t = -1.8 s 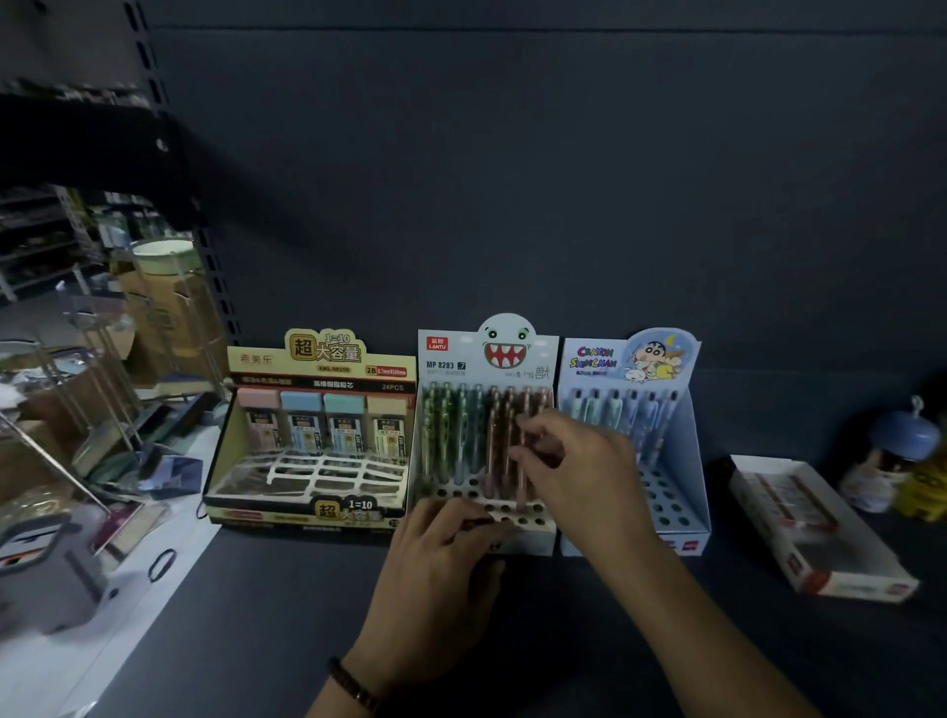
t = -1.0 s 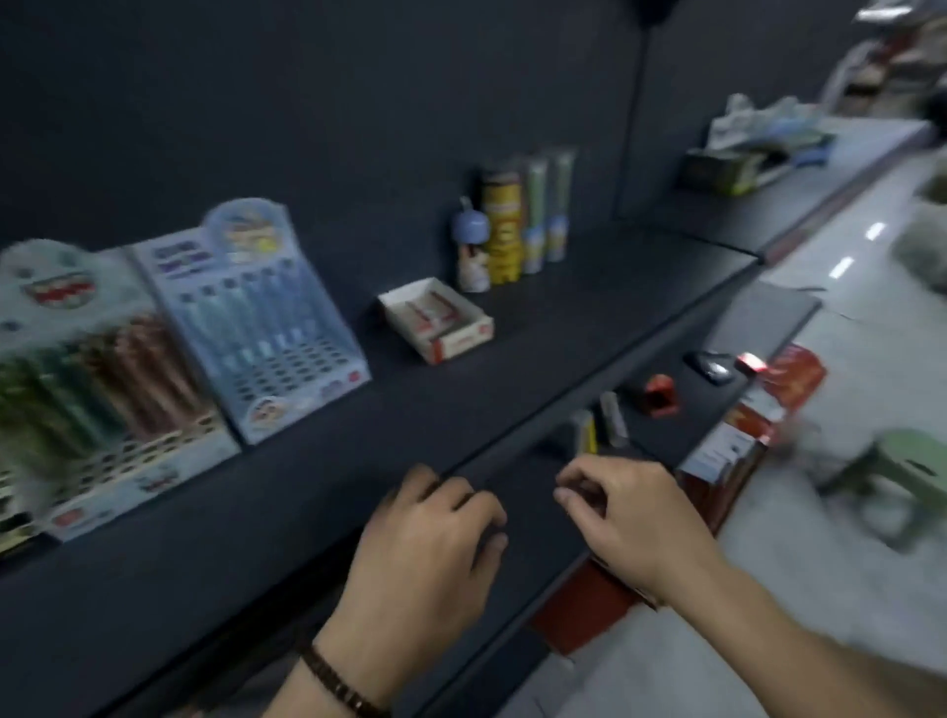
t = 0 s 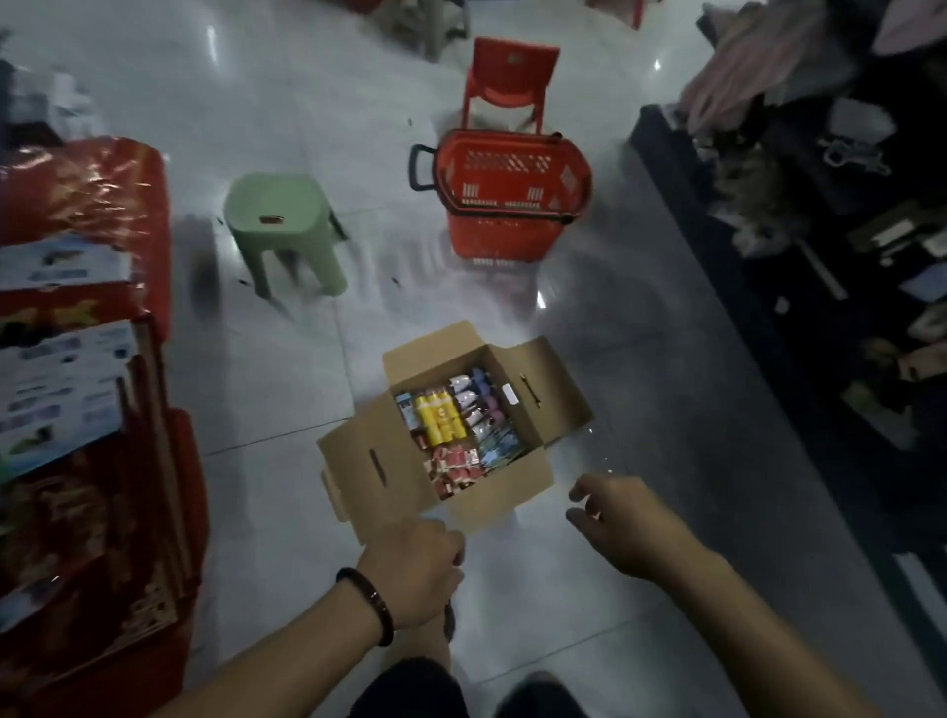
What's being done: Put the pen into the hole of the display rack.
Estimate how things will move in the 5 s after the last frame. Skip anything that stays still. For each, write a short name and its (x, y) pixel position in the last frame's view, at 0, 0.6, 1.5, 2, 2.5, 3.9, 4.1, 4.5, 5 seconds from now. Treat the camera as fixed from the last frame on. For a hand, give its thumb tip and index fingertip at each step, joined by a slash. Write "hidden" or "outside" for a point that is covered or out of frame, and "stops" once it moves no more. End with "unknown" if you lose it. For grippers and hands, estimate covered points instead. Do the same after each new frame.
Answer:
olive green pen: hidden hidden hidden (500, 421) (421, 365) hidden hidden hidden hidden
olive green pen: hidden hidden hidden (494, 422) (412, 371) hidden hidden hidden hidden
olive green pen: hidden hidden hidden (490, 423) (405, 376) hidden hidden hidden hidden
left hand: (465, 556)/(454, 559) (504, 447)/(506, 446) (508, 459)/(505, 451) (495, 432)/(495, 433) (423, 369)/(435, 369) unknown
right hand: (563, 510)/(569, 499) (537, 413)/(538, 412) (522, 413)/(527, 410) (524, 395)/(528, 397) (413, 350)/(420, 354) unknown

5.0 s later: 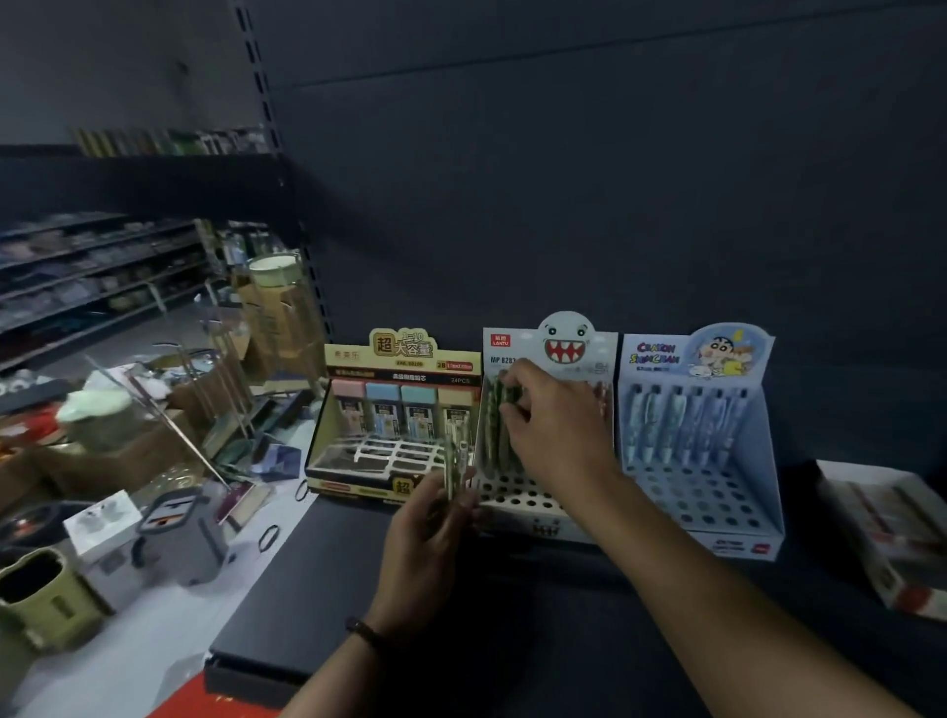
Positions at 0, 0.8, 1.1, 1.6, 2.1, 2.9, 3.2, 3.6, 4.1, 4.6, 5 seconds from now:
olive green pen: (462, 471) (470, 475) (492, 428) (490, 436) hidden hidden hidden hidden hidden hidden hidden
olive green pen: (450, 474) (461, 481) (436, 466) (435, 466) (455, 456) (514, 424) (502, 437) (499, 448) hidden hidden hidden
left hand: (471, 491)/(479, 487) (472, 504)/(493, 499) (451, 487)/(467, 457) (447, 499)/(441, 494) (456, 496)/(453, 471) (484, 518)/(484, 491) (481, 524)/(489, 498) (479, 528)/(489, 501) (484, 537)/(483, 524) outside unknown
right hand: (511, 399)/(503, 379) (477, 445)/(469, 408) (511, 400)/(517, 365) (490, 412)/(491, 374) (476, 421)/(469, 386) (509, 385)/(521, 344) (492, 414)/(506, 367) (496, 431)/(501, 415) (566, 509)/(565, 497) outside unknown

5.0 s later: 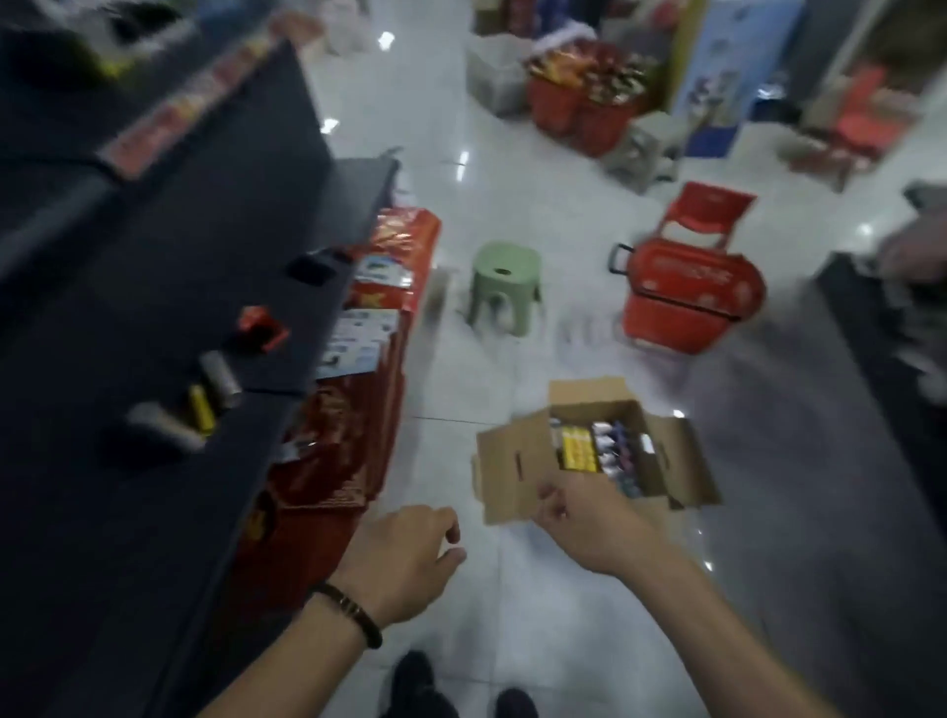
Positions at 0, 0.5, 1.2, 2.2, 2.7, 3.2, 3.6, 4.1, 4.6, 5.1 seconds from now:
teal green pen: hidden hidden hidden hidden (629, 428) (581, 304) (449, 324) outside hidden hidden
lavender blue pen: hidden hidden hidden hidden (620, 419) (563, 303) (438, 331) outside hidden hidden
olive green pen: hidden hidden hidden hidden (619, 433) (565, 325) (455, 367) outside hidden hidden
pale blue pen: hidden hidden hidden hidden (612, 418) (548, 306) (422, 345) outside hidden hidden
left hand: (471, 545)/(461, 534) (606, 463)/(599, 469) (631, 489)/(631, 486) (641, 499)/(635, 503) (625, 425)/(629, 428) (567, 301)/(581, 296) (452, 328)/(459, 328) outside unknown
right hand: (534, 509)/(543, 512) (678, 463)/(683, 463) (663, 462)/(663, 462) (661, 473)/(663, 472) (648, 415)/(646, 418) (582, 284)/(572, 284) (427, 297)/(430, 288) outside unknown

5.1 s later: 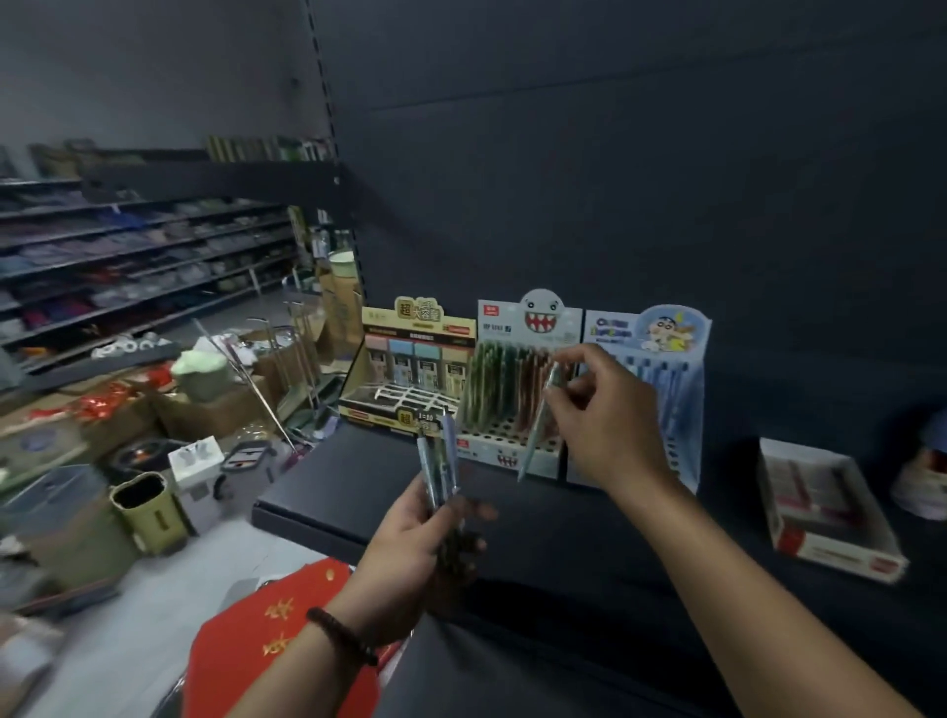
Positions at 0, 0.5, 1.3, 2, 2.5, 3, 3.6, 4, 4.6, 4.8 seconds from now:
teal green pen: (539, 422) (509, 372) hidden hidden hidden hidden hidden hidden hidden hidden
lavender blue pen: (450, 456) (451, 400) (465, 395) (578, 366) (637, 374) (653, 373) (644, 393) hidden hidden hidden
olive green pen: (436, 474) (441, 410) (450, 409) (520, 429) (571, 428) (570, 426) (572, 426) (570, 418) (472, 374) (461, 384)
pale blue pen: (426, 471) (433, 411) (440, 411) (509, 422) (554, 429) (555, 430) (560, 431) (552, 424) (408, 394) (414, 393)
left hand: (465, 498)/(470, 475) (464, 436)/(467, 420) (456, 435)/(467, 424) (524, 456)/(542, 430) (565, 459)/(587, 437) (564, 466)/(577, 437) (565, 467)/(574, 432) (563, 459)/(570, 444) (424, 416)/(434, 400) (415, 417)/(432, 398)
right hand: (551, 385)/(551, 362) (519, 346)/(520, 331) (482, 351)/(485, 337) (593, 343)/(602, 316) (625, 356)/(623, 330) (654, 349)/(649, 327) (650, 377)/(645, 364) (611, 366)/(608, 363) (482, 352)/(491, 324) (465, 364)/(467, 338)

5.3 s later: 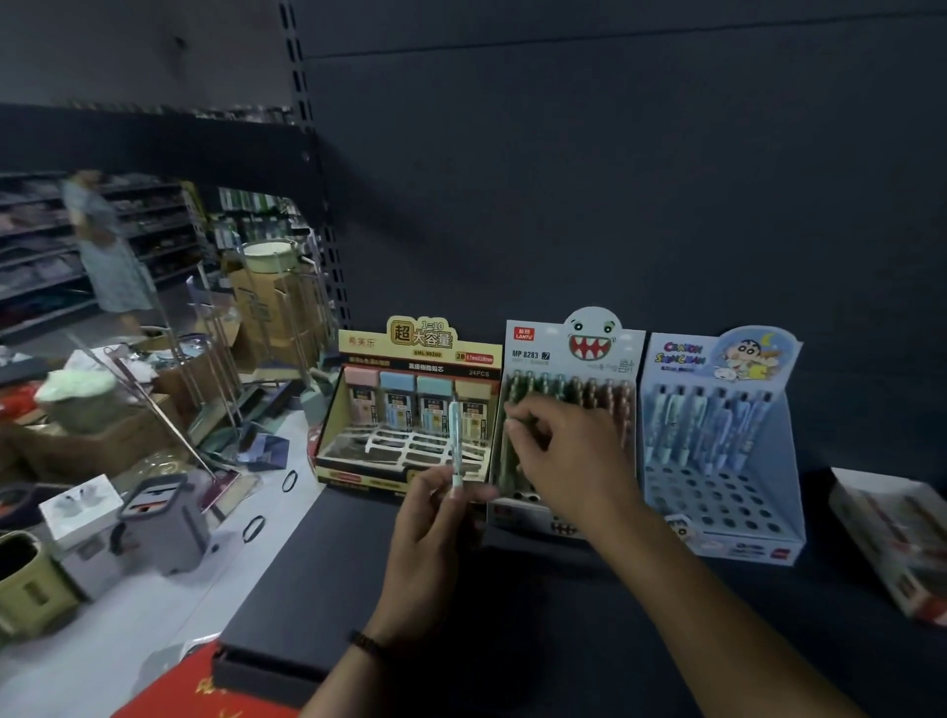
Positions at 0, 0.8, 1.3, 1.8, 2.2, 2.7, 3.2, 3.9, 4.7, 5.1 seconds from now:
pale blue pen: (456, 447) (701, 438) (685, 420) (665, 434) hidden hidden hidden hidden hidden hidden
left hand: (463, 486)/(465, 482) (677, 497)/(669, 481) (671, 560)/(688, 523) (668, 562)/(677, 525) (709, 589)/(719, 581) outside unknown
right hand: (512, 418)/(501, 406) (727, 402)/(729, 373) (703, 390)/(698, 364) (671, 410)/(659, 394) (758, 490)/(755, 469) outside unknown

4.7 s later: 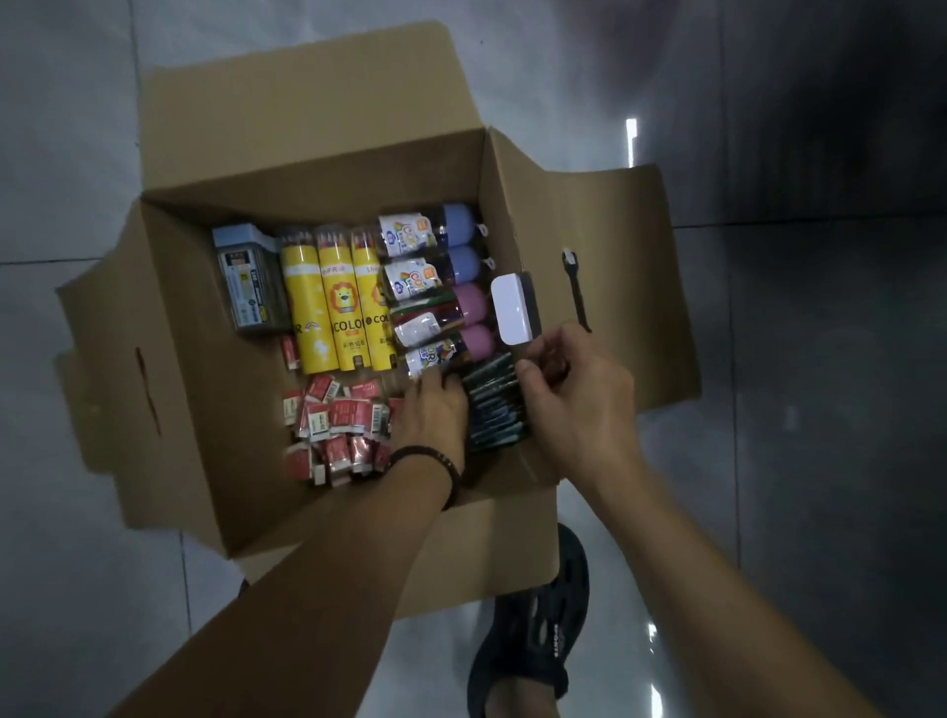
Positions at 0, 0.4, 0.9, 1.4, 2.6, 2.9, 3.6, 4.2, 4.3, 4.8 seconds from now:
left hand: (442, 423)/(450, 381) (441, 410)/(444, 385) (426, 408)/(433, 402) unknown
right hand: (526, 362)/(533, 360) (531, 363)/(534, 359) (537, 419)/(537, 417) unknown

